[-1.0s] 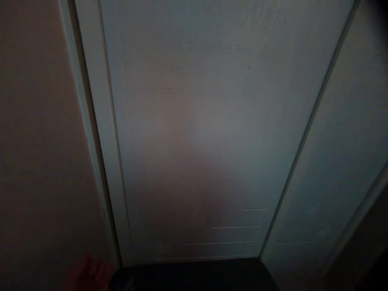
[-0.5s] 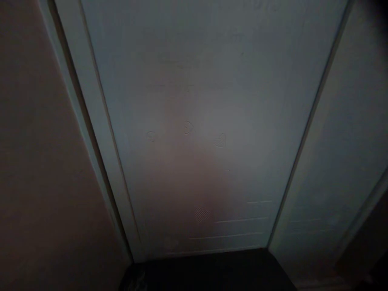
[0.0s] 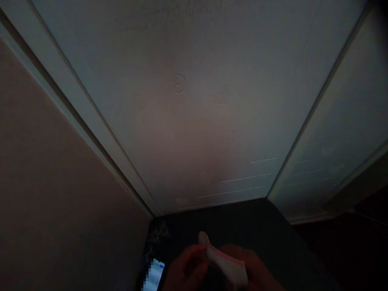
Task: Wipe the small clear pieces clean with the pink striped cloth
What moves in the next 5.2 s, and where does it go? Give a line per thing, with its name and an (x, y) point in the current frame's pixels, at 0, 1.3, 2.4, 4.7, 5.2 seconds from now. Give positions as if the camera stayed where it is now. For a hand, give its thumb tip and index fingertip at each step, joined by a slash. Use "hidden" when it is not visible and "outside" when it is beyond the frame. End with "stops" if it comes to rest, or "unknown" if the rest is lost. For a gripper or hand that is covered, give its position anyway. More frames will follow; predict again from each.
pink striped cloth: (226, 264) (228, 263) (235, 276) (165, 277) (166, 280)
small clear stemmed glass: hidden (211, 259) (220, 273) hidden (156, 279)
left hand: (207, 266)/(208, 251) (208, 254)/(208, 258) (214, 278)/(214, 260) unknown
right hand: (223, 269)/(212, 273) (225, 270)/(219, 272) (228, 284)/(218, 269) outside/(158, 283) (161, 282)/(161, 275)

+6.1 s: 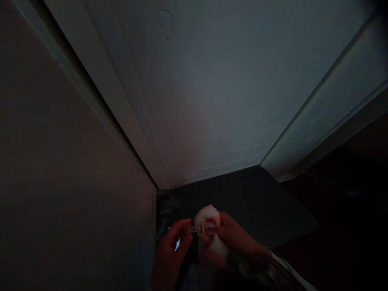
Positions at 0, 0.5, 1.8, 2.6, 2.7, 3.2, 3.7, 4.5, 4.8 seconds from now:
pink striped cloth: (210, 230) (202, 224) (210, 239) (208, 250) (209, 245) (208, 241) (219, 242) (227, 238) (229, 225)
small clear stemmed glass: (199, 230) (188, 229) (201, 234) (202, 231) (202, 231) (202, 229) (214, 239) (217, 231) (218, 218)
left hand: (191, 232)/(190, 222) (181, 222)/(182, 221) (203, 243)/(199, 238) (200, 239)/(199, 230) (201, 240)/(200, 231) (202, 240)/(198, 236) (207, 249)/(201, 247) (208, 243)/(206, 240) (207, 219)/(201, 214)
right hand: (203, 229)/(201, 227) (214, 223)/(199, 218) (206, 219)/(203, 230) (200, 229)/(203, 232) (201, 225)/(206, 234) (209, 214)/(201, 223) (210, 244)/(210, 241) (222, 234)/(217, 225) (224, 219)/(223, 216)

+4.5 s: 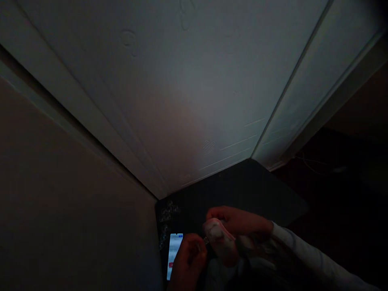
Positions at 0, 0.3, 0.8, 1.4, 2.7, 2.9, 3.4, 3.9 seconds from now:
pink striped cloth: (221, 240) (222, 227) (239, 197) (250, 201) (257, 206) (258, 208) (261, 215) (263, 214)
small clear stemmed glass: (212, 234) (213, 221) (231, 199) (241, 201) (242, 200) (245, 202) (250, 205) (252, 204)
left hand: (204, 248)/(203, 245) (201, 225)/(197, 220) (224, 193)/(226, 198) (239, 203)/(233, 197) (241, 199)/(236, 200) (244, 202)/(238, 199) (248, 205)/(242, 200) (249, 204)/(242, 200)
right hand: (216, 237)/(211, 229) (217, 221)/(216, 219) (243, 199)/(240, 203) (257, 204)/(247, 205) (260, 208)/(248, 200) (264, 211)/(247, 203) (265, 213)/(248, 204) (261, 210)/(249, 203)

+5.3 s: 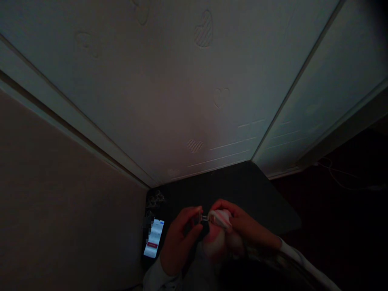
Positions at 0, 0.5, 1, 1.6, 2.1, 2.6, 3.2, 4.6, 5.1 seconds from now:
pink striped cloth: (218, 230) (217, 224) (220, 223) (215, 224) (218, 233) (214, 226) (215, 219) (216, 226) (224, 227)
small clear stemmed glass: (207, 217) (205, 216) (208, 215) (202, 221) (205, 224) (203, 221) (202, 211) (205, 218) (213, 222)
left hand: (200, 224)/(201, 209) (197, 211)/(200, 210) (201, 223)/(203, 209) (196, 218)/(198, 214) (198, 232)/(200, 214) (199, 219)/(199, 214) (197, 217)/(197, 203) (201, 214)/(202, 214) (213, 223)/(210, 214)
right hand: (223, 226)/(213, 214) (222, 223)/(211, 213) (222, 219)/(214, 211) (224, 229)/(207, 218) (220, 230)/(209, 219) (223, 230)/(208, 219) (219, 217)/(208, 208) (222, 223)/(209, 217) (230, 228)/(219, 219)

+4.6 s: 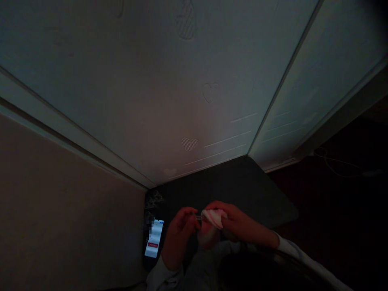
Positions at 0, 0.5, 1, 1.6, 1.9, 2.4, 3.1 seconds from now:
pink striped cloth: (212, 224) (220, 225) (219, 228) (209, 225) (209, 229) (210, 221) (214, 221)
small clear stemmed glass: (200, 217) (208, 220) (207, 224) (198, 222) (197, 223) (199, 219) (201, 216)
left hand: (195, 214)/(197, 213) (207, 222)/(205, 212) (201, 219)/(201, 212) (195, 221)/(196, 212) (192, 219)/(194, 216) (195, 217)/(195, 208) (195, 218)/(193, 204)
right hand: (218, 220)/(205, 216) (226, 225)/(214, 217) (222, 231)/(221, 223) (218, 227)/(202, 219) (218, 229)/(205, 222) (219, 223)/(204, 215) (223, 225)/(206, 215)

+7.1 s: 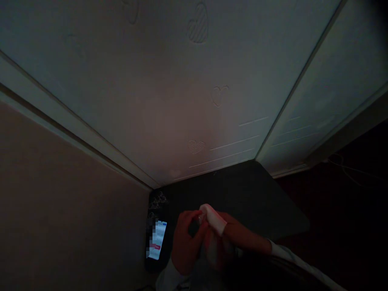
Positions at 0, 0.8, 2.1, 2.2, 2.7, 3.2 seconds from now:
pink striped cloth: (214, 226) (209, 236) (203, 220) (204, 221) (207, 224) (209, 220)
left hand: (204, 223)/(203, 215) (200, 228)/(198, 219) (203, 224)/(199, 213) (205, 226)/(200, 214) (210, 233)/(208, 221) (210, 233)/(208, 220)
right hand: (208, 225)/(200, 219) (205, 232)/(201, 233) (198, 223)/(199, 225) (197, 224)/(198, 226) (198, 226)/(197, 223) (202, 227)/(206, 233)

